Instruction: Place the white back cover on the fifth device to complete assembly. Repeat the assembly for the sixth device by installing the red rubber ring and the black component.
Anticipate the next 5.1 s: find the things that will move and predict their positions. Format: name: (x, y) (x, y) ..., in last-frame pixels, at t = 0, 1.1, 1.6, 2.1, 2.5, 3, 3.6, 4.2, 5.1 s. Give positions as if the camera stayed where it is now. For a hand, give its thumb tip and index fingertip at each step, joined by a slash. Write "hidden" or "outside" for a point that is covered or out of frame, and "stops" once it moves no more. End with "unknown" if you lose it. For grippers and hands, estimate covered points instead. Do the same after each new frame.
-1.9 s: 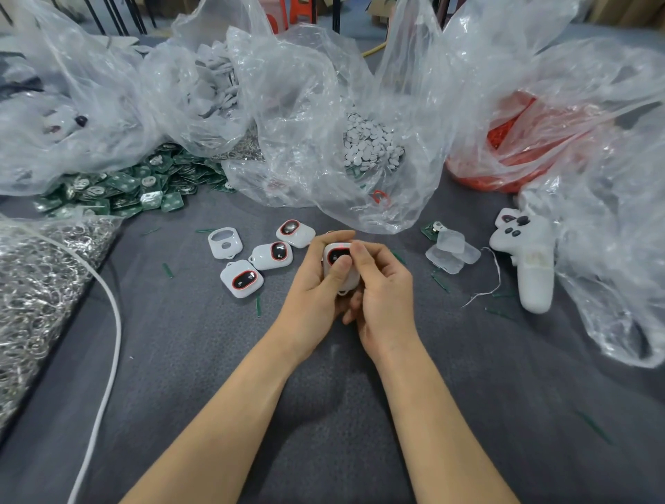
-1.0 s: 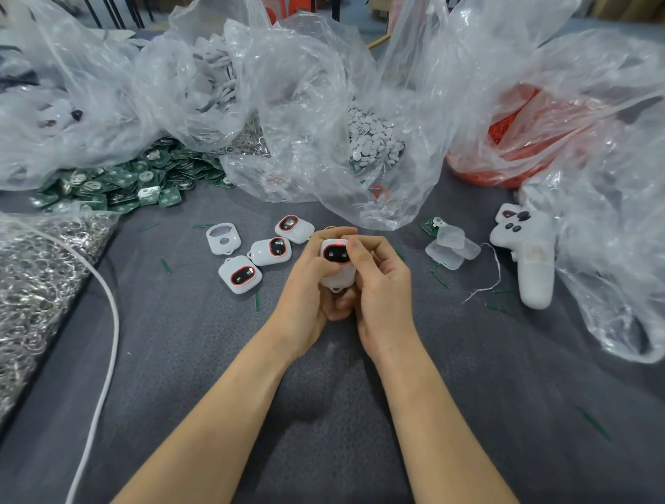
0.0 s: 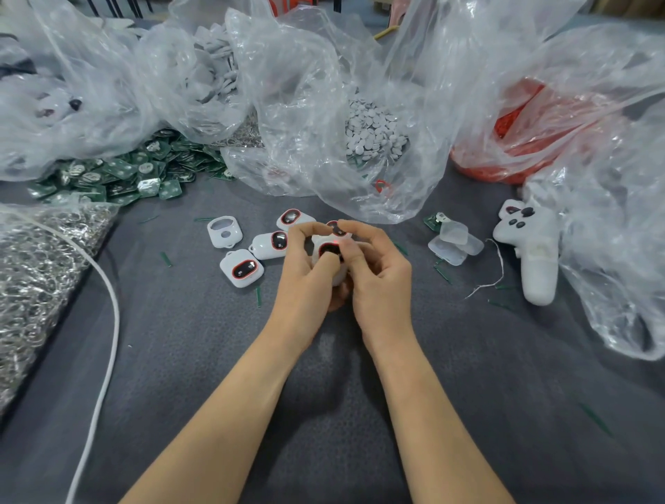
assembled white device with red and black face: (328, 256) (340, 245) (339, 243) (339, 242) (340, 243) (344, 243) (436, 244) (513, 233) (476, 241)
left hand: (338, 259)/(336, 236) (337, 251)/(337, 236) (335, 250)/(345, 230) (336, 253)/(348, 230) (335, 255)/(344, 228) (335, 252)/(346, 228) (388, 187)/(405, 173) (475, 144)/(480, 148) (450, 271)/(479, 268)
right hand: (339, 239)/(337, 227) (345, 239)/(338, 226) (345, 242)/(340, 227) (345, 240)/(338, 226) (344, 240)/(338, 224) (347, 239)/(345, 222) (432, 240)/(431, 223) (614, 189)/(595, 165) (601, 194)/(598, 199)

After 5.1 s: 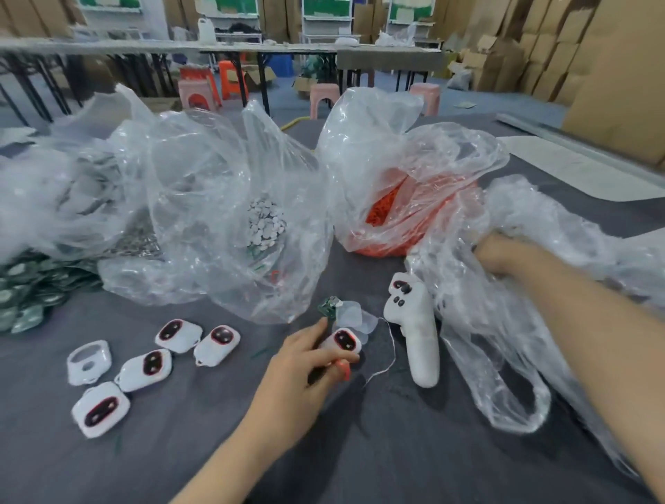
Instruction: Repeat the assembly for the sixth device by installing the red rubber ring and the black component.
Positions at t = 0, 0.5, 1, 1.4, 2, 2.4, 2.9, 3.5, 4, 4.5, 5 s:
assembled white device with red and black face: (341, 344) (355, 392) (368, 437) (364, 424) stops
white front shell: hidden hidden hidden (358, 297) (269, 340) (269, 344) (234, 362) (252, 366) (249, 360) (257, 360) (257, 360)
red rubber ring: (344, 369) (347, 413) (351, 422) (276, 363) (277, 357) (278, 352) (299, 336) (269, 349) (258, 353) (257, 348) (259, 353)
translucent plastic cover: (355, 336) (374, 359) (377, 378) stops
left hand: (343, 363)/(367, 358) (337, 404)/(348, 415) (348, 416)/(369, 414) (268, 363)/(280, 332) (245, 345)/(252, 328) (246, 342)/(256, 328) (217, 338)/(237, 342) (253, 353)/(267, 347) (253, 352)/(268, 348) (256, 354)/(272, 349) (253, 355)/(273, 351)
right hand: (476, 255)/(477, 258) (487, 245)/(491, 244) (525, 222)/(525, 222) (365, 269)/(353, 270) (269, 342)/(258, 340) (272, 338)/(261, 344) (298, 324)/(284, 324) (271, 352)/(266, 342) (261, 355)/(255, 339) (266, 351)/(260, 337) (265, 358)/(262, 346)

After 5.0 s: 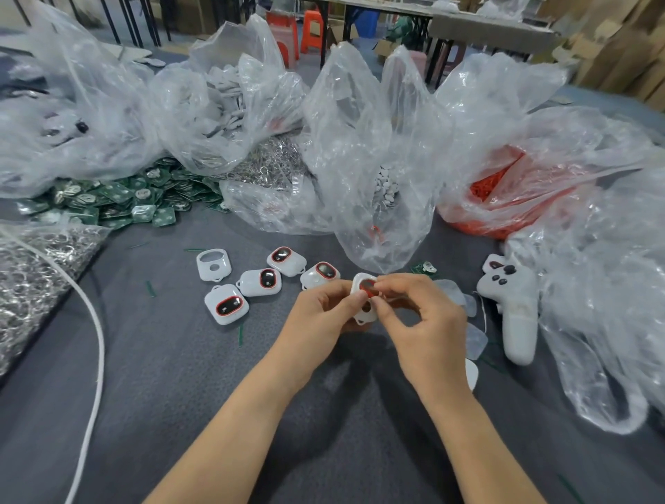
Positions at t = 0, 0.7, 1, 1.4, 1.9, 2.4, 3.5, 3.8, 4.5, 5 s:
white front shell: (365, 297) (371, 299) (373, 304) (372, 305) (380, 307) (371, 304) (369, 303) (367, 306) (363, 298) (367, 301)
left hand: (362, 291)/(380, 293) (377, 297)/(390, 291) (381, 300)/(395, 302) (377, 303)/(387, 304) (375, 300)/(389, 294) (364, 298)/(372, 289) (365, 296)/(381, 287) (370, 293)/(380, 294) (360, 285)/(376, 284) (365, 287)/(383, 283)
right hand: (373, 297)/(375, 285) (379, 298)/(382, 295) (381, 304)/(385, 306) (380, 297)/(382, 299) (395, 284)/(381, 289) (386, 291)/(387, 288) (376, 301)/(377, 292) (377, 305)/(376, 298) (372, 299)/(383, 272) (378, 302)/(367, 294)

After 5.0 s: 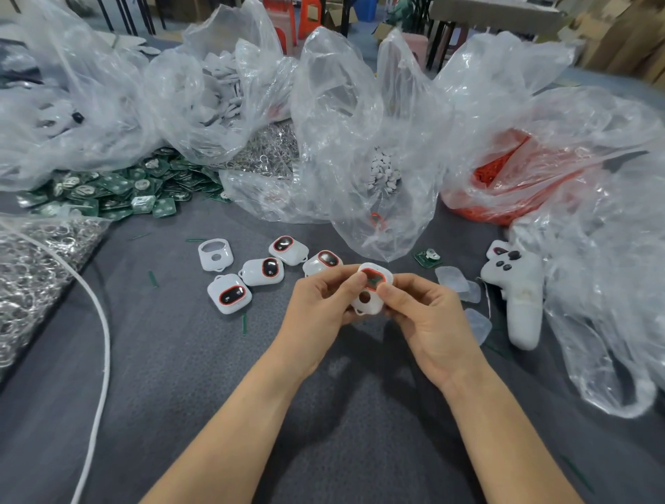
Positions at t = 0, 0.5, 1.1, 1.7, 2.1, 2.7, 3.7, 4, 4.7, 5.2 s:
white front shell: (371, 288) (375, 291) (360, 278) (367, 288) (364, 288) (364, 288) (366, 287) (360, 287) (355, 278) (369, 280)
red rubber ring: (373, 279) (378, 282) (362, 271) (370, 282) (367, 282) (367, 282) (369, 280) (363, 276) (370, 273) (375, 271)
black oval component: hidden hidden hidden hidden hidden outside outside (380, 263) (378, 276) (399, 270)
left hand: (368, 274)/(386, 270) (376, 280)/(389, 274) (365, 276)/(364, 277) (372, 284)/(376, 283) (365, 281)/(374, 282) (366, 281)/(374, 282) (365, 279)/(374, 251) (360, 281)/(373, 253) (373, 275)/(378, 281) (380, 281)/(364, 260)
right hand: (382, 288)/(370, 280) (386, 276)/(373, 278) (450, 257)/(453, 248) outside/(664, 304) outside outside outside (382, 266)/(384, 257) (387, 286)/(382, 271) (400, 274)/(405, 262)

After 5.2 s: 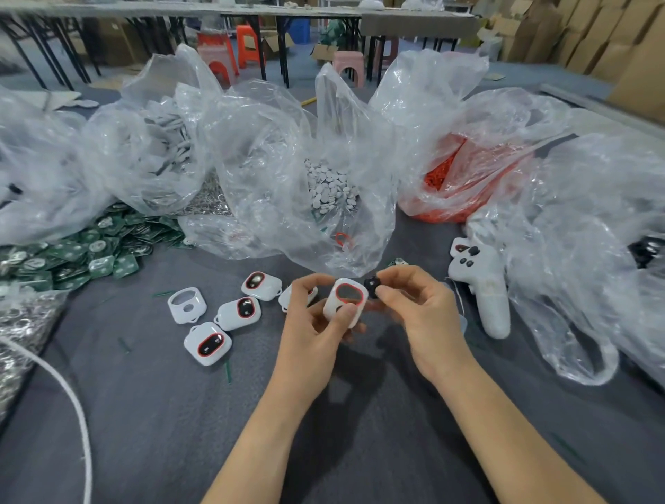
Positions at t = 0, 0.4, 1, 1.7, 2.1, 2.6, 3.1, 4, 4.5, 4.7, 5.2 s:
white front shell: (345, 302) (349, 302) (356, 304) (357, 301) (355, 304) (354, 315) (357, 319) (347, 305) (328, 307) (328, 305) (329, 291)
red rubber ring: (349, 293) (355, 296) (363, 301) hidden hidden hidden hidden hidden hidden hidden hidden
black oval component: (372, 287) (355, 297) (363, 302) (368, 297) (364, 305) (362, 316) (364, 320) (354, 299) (328, 299) (327, 296) (320, 287)
left hand: (356, 302)/(337, 284) (356, 307)/(354, 287) (365, 311)/(364, 295) (351, 302)/(348, 287) (348, 302)/(347, 292) (346, 306)/(359, 293) (349, 310)/(358, 301) (347, 306)/(358, 291) (320, 307)/(329, 292) (324, 298)/(336, 287) (322, 288)/(315, 281)
right hand: (374, 290)/(376, 278) (361, 302)/(358, 284) (361, 305)/(364, 288) (360, 303)/(367, 268) (357, 310)/(360, 279) (355, 323)/(357, 291) (356, 328)/(364, 320) (358, 299)/(367, 291) (366, 203)/(355, 200) (364, 201)/(355, 209) (353, 199)/(348, 195)

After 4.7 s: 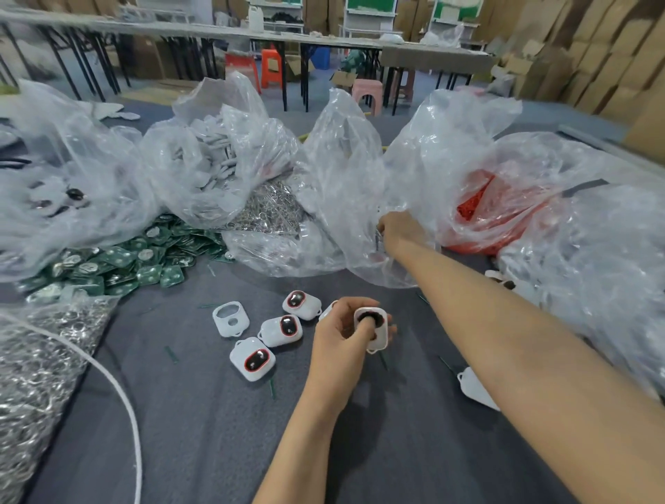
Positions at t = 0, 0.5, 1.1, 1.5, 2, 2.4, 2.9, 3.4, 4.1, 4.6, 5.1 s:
white front shell: (371, 329) (373, 316) (370, 316) (378, 321) (384, 325) (388, 328) (392, 340) (396, 351) stops
black oval component: (371, 320) (364, 311) (360, 317) (367, 321) (372, 323) (375, 325) (381, 340) (384, 350) stops
small white button: hidden hidden (396, 309) (395, 316) (392, 322) (396, 327) (402, 341) (404, 349) (405, 351) (405, 351) hidden
translucent plastic cover: (466, 315) (466, 315) (466, 315) (466, 315) (466, 315) (466, 315) (466, 315) (451, 309) (396, 324) (402, 313) (396, 348)
left hand: (366, 322)/(380, 312) (364, 312)/(359, 304) (363, 314)/(360, 307) (370, 320)/(372, 314) (374, 324)/(380, 317) (375, 326)/(389, 309) (402, 354)/(393, 315) (404, 351)/(391, 309) (370, 320)/(383, 316) (356, 319)/(369, 316) (388, 361)/(377, 292)
right hand: (398, 229)/(387, 235) (390, 226)/(385, 222) (393, 311)/(395, 307) (388, 316)/(392, 315) (387, 320)/(399, 304) (388, 323)/(393, 310) (392, 323)/(395, 323) (458, 304)/(452, 303) (401, 306)/(399, 302) (407, 310)/(406, 308) (401, 339)/(398, 338)

